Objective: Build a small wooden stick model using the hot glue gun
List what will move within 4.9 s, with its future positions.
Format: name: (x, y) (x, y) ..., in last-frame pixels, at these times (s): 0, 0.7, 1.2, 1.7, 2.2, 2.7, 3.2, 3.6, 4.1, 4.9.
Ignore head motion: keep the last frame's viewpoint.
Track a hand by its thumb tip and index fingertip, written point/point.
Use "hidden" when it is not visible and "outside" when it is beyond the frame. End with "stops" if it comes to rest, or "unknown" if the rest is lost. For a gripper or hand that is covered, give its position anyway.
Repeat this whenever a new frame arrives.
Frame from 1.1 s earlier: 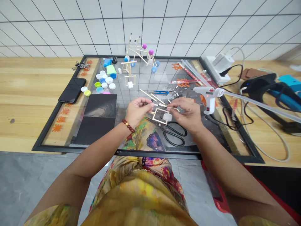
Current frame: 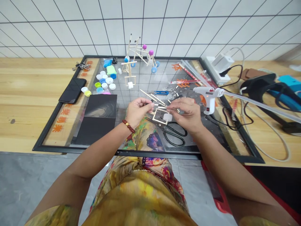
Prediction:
wooden stick frame with white cap: (160, 116) (160, 116) (160, 116) (160, 116) (160, 116) (160, 116) (160, 116) (160, 116) (161, 117) (148, 98)
short wooden stick with dark tip: (155, 105) (154, 103) (162, 110) (163, 109) (159, 107) (146, 92) (174, 80) (159, 101) hidden hidden
short plain wooden stick: (163, 107) (172, 103) hidden hidden hidden hidden hidden hidden hidden hidden
left hand: (156, 104)/(151, 103) (154, 100)/(149, 102) (164, 109)/(158, 105) (162, 112)/(160, 109) (157, 110)/(154, 109) (145, 92)/(142, 90) (138, 105)/(142, 102) (143, 119)/(146, 120) (145, 85)/(143, 83) (151, 94)/(148, 94)
right hand: (167, 109)/(166, 110) (177, 104)/(175, 105) (159, 114)/(160, 109) (165, 111)/(165, 110) (162, 110)/(162, 105) (150, 92)/(149, 91) (177, 83)/(177, 83) (164, 103)/(162, 103) (159, 111)/(160, 113) (153, 100)/(156, 100)

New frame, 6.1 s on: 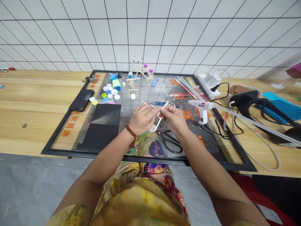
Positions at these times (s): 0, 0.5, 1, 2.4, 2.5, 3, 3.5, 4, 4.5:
left hand: (154, 115)/(162, 109) (151, 106)/(149, 102) (164, 119)/(162, 122) (163, 116)/(161, 117) (163, 116)/(161, 115) (160, 113)/(159, 113) (161, 113)/(160, 115) (163, 116)/(161, 119) (165, 114)/(164, 117)
right hand: (161, 108)/(162, 113) (162, 107)/(164, 112) (164, 106)/(169, 116) (166, 104)/(170, 116) (166, 105)/(170, 115) (166, 104)/(170, 114) (166, 105)/(169, 115) (166, 107)/(162, 110) (168, 105)/(167, 107)

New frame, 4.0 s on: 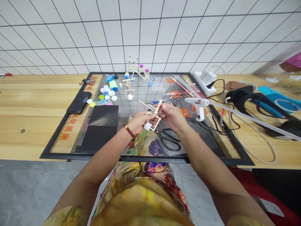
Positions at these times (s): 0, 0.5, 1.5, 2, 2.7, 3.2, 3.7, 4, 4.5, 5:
wooden stick frame with white cap: (154, 118) (156, 117) (154, 119) (139, 106) (126, 98) (137, 105) (137, 105) (137, 108) (144, 114) (144, 112)
short wooden stick with dark tip: hidden (170, 99) (165, 120) (166, 113) (174, 130) (186, 118) (151, 108) (154, 108) (153, 108) (144, 96)
black scissors: (167, 139) (167, 139) (167, 139) (167, 139) (163, 139) (161, 132) stops
left hand: (159, 115)/(157, 118) (161, 113)/(161, 116) (161, 116)/(157, 116) (142, 101)/(140, 99) (125, 93)/(123, 93) (138, 100)/(136, 98) (138, 101)/(136, 100) (139, 102)/(137, 100) (147, 107)/(147, 103) (148, 105)/(149, 101)
right hand: (162, 105)/(158, 109) (164, 104)/(163, 106) (157, 110)/(157, 109) (170, 115)/(167, 115) (170, 134)/(173, 129) (184, 121)/(184, 120) (155, 112)/(154, 111) (158, 110)/(158, 111) (157, 109)/(157, 109) (149, 98)/(148, 99)

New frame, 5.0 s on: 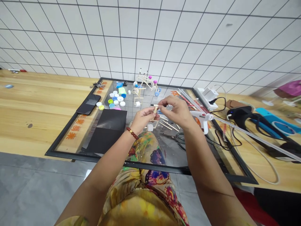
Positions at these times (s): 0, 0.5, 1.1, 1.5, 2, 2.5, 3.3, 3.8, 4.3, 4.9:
wooden stick frame with white cap: (153, 119) (152, 120) (151, 126) (151, 127) (144, 118) (143, 115) (158, 108) (148, 117) (154, 124) (153, 124)
short wooden stick with dark tip: (156, 105) (156, 108) (154, 110) (153, 110) (157, 110) (152, 115) (169, 106) (158, 110) (157, 109) (155, 108)
left hand: (159, 114)/(158, 109) (160, 113)/(159, 111) (159, 112)/(157, 114) (159, 111)/(157, 114) (138, 101)/(141, 103) (138, 100)/(142, 102) (142, 103)/(144, 103) (149, 108)/(150, 108) (159, 115)/(159, 114) (159, 113)/(159, 113)
right hand: (160, 107)/(159, 108) (160, 110)/(158, 110) (158, 114)/(155, 112) (159, 113)/(155, 113) (158, 114)/(158, 113) (151, 119)/(150, 119) (169, 110)/(169, 110) (160, 113)/(160, 113) (161, 109)/(159, 108) (159, 109)/(157, 109)

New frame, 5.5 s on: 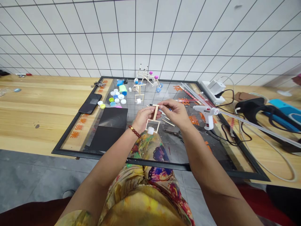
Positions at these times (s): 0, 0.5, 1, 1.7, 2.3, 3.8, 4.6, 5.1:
wooden stick frame with white cap: (153, 122) (153, 122) (153, 123) (153, 124) (152, 127) (152, 127) (152, 120) (156, 116)
short wooden stick with dark tip: (155, 105) (153, 106) (154, 106) (155, 107) (153, 109) (152, 109) (158, 102) (159, 100)
left hand: (155, 110)/(158, 109) (158, 109)/(156, 110) (155, 107)/(155, 110) (124, 99)/(139, 97) (100, 97)/(102, 90) (148, 105)/(146, 106) (157, 109)/(155, 107) (157, 108)/(156, 107)
right hand: (159, 107)/(157, 107) (157, 107)/(156, 107) (158, 107)/(157, 106) (158, 108)/(157, 106) (155, 110)/(156, 108) (154, 110)/(154, 109) (161, 103)/(162, 102) (163, 101)/(164, 101)

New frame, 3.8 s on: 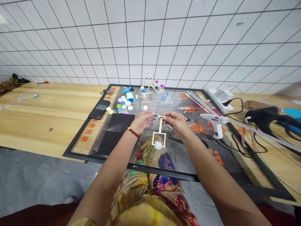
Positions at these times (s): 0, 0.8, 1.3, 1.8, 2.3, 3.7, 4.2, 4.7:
wooden stick frame with white cap: (159, 134) (160, 127) (163, 123) (161, 121) (160, 122) (160, 134) stops
short wooden stick with dark tip: (159, 116) (165, 109) (167, 108) (166, 109) (162, 112) (163, 117) (165, 118) (166, 119)
left hand: (155, 112)/(153, 113) (164, 116)/(162, 114) (164, 116)/(163, 114) (165, 117)/(164, 116) (167, 116)/(166, 115) (169, 122)/(165, 119) (170, 125)/(167, 122) (169, 122)/(167, 122)
right hand: (162, 117)/(161, 116) (168, 111)/(169, 110) (171, 109)/(171, 108) (171, 110)/(170, 109) (167, 114)/(164, 113) (167, 119)/(164, 118) (169, 121)/(166, 119) (171, 124)/(166, 120)

